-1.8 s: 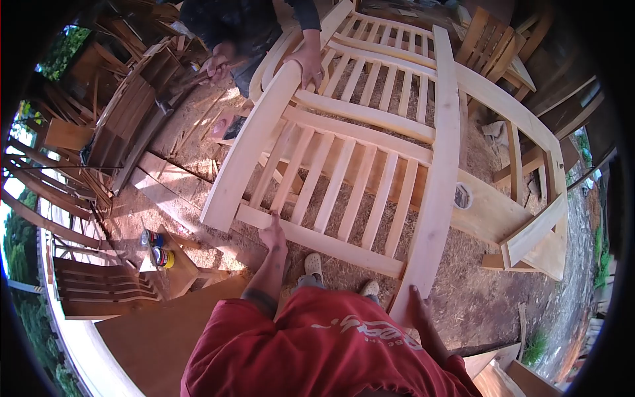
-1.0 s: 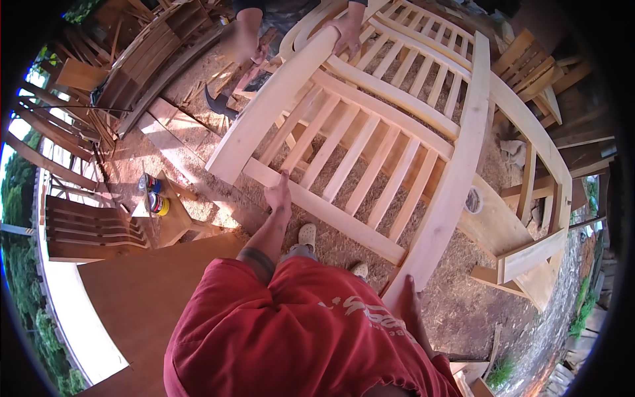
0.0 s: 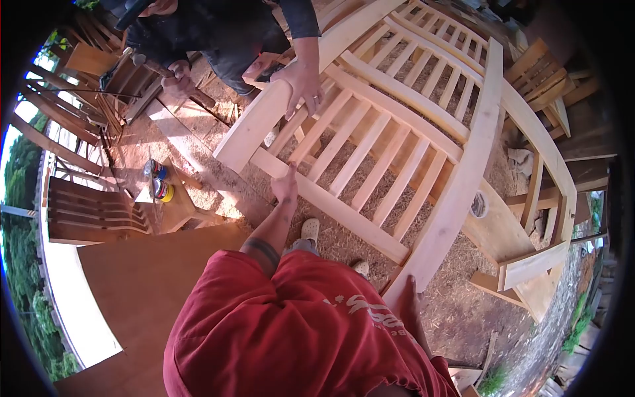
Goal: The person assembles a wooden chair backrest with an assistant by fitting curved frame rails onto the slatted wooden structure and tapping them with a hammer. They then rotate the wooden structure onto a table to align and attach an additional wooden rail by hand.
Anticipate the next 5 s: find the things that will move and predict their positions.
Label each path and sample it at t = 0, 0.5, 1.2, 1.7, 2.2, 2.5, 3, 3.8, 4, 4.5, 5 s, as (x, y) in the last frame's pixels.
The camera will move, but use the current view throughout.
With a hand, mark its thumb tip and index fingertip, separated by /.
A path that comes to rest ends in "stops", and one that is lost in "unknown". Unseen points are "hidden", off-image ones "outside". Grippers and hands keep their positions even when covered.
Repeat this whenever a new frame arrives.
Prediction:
slatted wooden backrest frame: (389, 101) (390, 103) (392, 103) (388, 101) (401, 98) (406, 99) (414, 103) (439, 123) (437, 117) (431, 112) (420, 113)
left hand: (294, 162)/(289, 176) (294, 162)/(288, 174) (294, 162)/(285, 177) (291, 160)/(286, 167) (289, 159)/(289, 167) (289, 158)/(290, 174) (292, 156)/(292, 174) (386, 282)/(381, 284) (391, 282)/(388, 284) (388, 282)/(379, 285) (376, 287)/(370, 295)
right hand: (413, 278)/(412, 275) (413, 277)/(412, 274) (414, 278)/(413, 274) (414, 277)/(413, 279) (417, 278)/(415, 281) (417, 279)/(415, 278) (418, 277)/(414, 277) (414, 283)/(408, 283) (414, 290)/(413, 288) (495, 171)/(493, 177) (478, 129)/(477, 141)

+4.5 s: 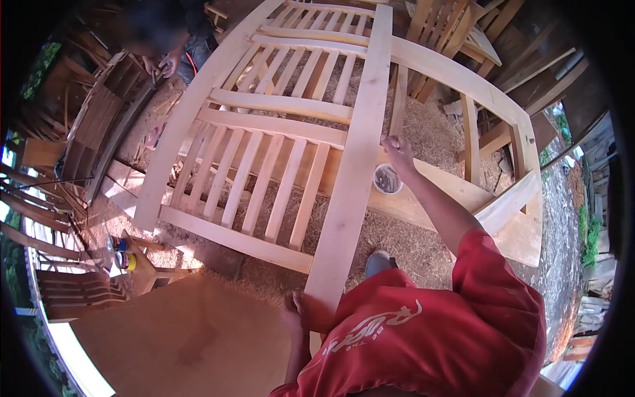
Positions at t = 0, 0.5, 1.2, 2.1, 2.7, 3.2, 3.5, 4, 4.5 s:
slatted wooden backrest frame: (273, 114) (278, 118) (282, 105) (285, 91) (284, 83) (282, 85) (279, 86) (281, 84) (284, 86)
left hand: (296, 292)/(296, 297) (289, 300)/(292, 309) (281, 309)/(290, 316) (250, 302)/(258, 307) (244, 275)/(250, 283) (239, 257)/(245, 266) (245, 258)/(251, 269) (265, 282)/(270, 293) (268, 295)/(277, 301)
right hand: (381, 137)/(386, 144) (363, 101)/(373, 114) (364, 102)/(369, 111) (379, 95)/(370, 107) (382, 71)/(374, 75) (381, 69)/(376, 73) (373, 63)/(366, 66) (367, 62)/(360, 66) (366, 66)/(358, 69)

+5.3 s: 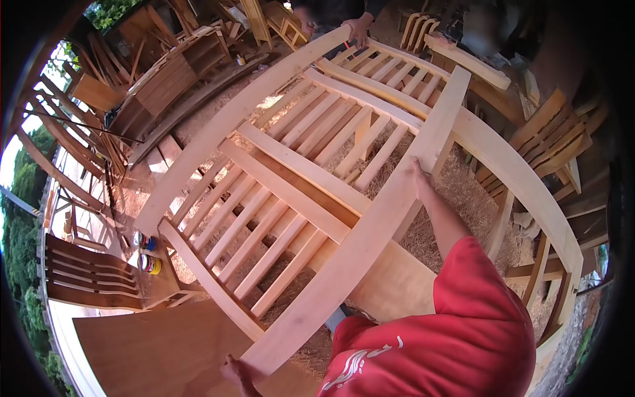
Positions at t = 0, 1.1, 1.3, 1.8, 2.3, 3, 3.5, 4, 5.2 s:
left hand: (227, 354)/(236, 365) (227, 360)/(232, 367) (225, 361)/(235, 370) (225, 363)/(233, 370) (224, 362)/(232, 369) (239, 297)/(231, 297) (296, 236)/(266, 219) stops

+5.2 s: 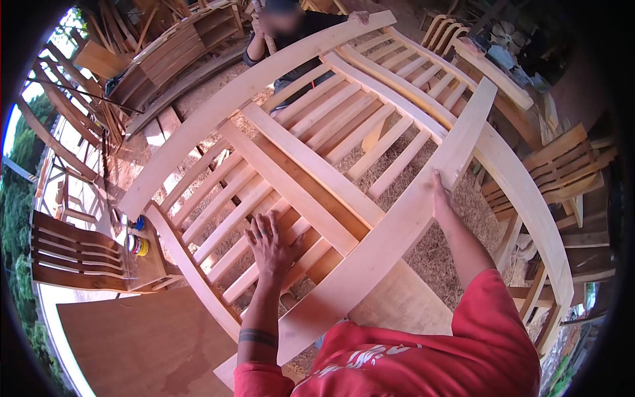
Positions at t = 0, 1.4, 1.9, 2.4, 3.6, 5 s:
slatted wooden backrest frame: (322, 159) (315, 163) (316, 163) (301, 165) (312, 164) (312, 164)

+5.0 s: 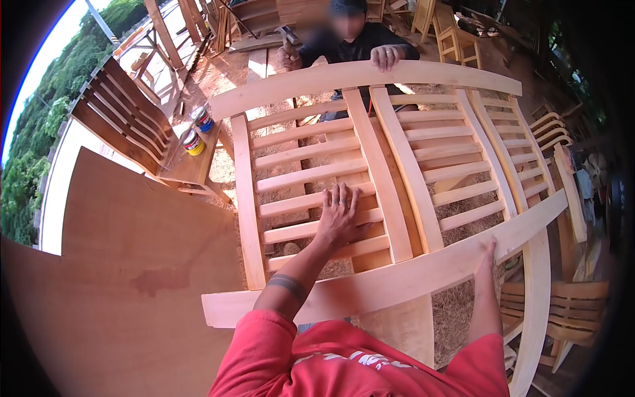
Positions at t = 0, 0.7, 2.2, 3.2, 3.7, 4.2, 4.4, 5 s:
slatted wooden backrest frame: (410, 171) (413, 170) (419, 170) (422, 173) stops

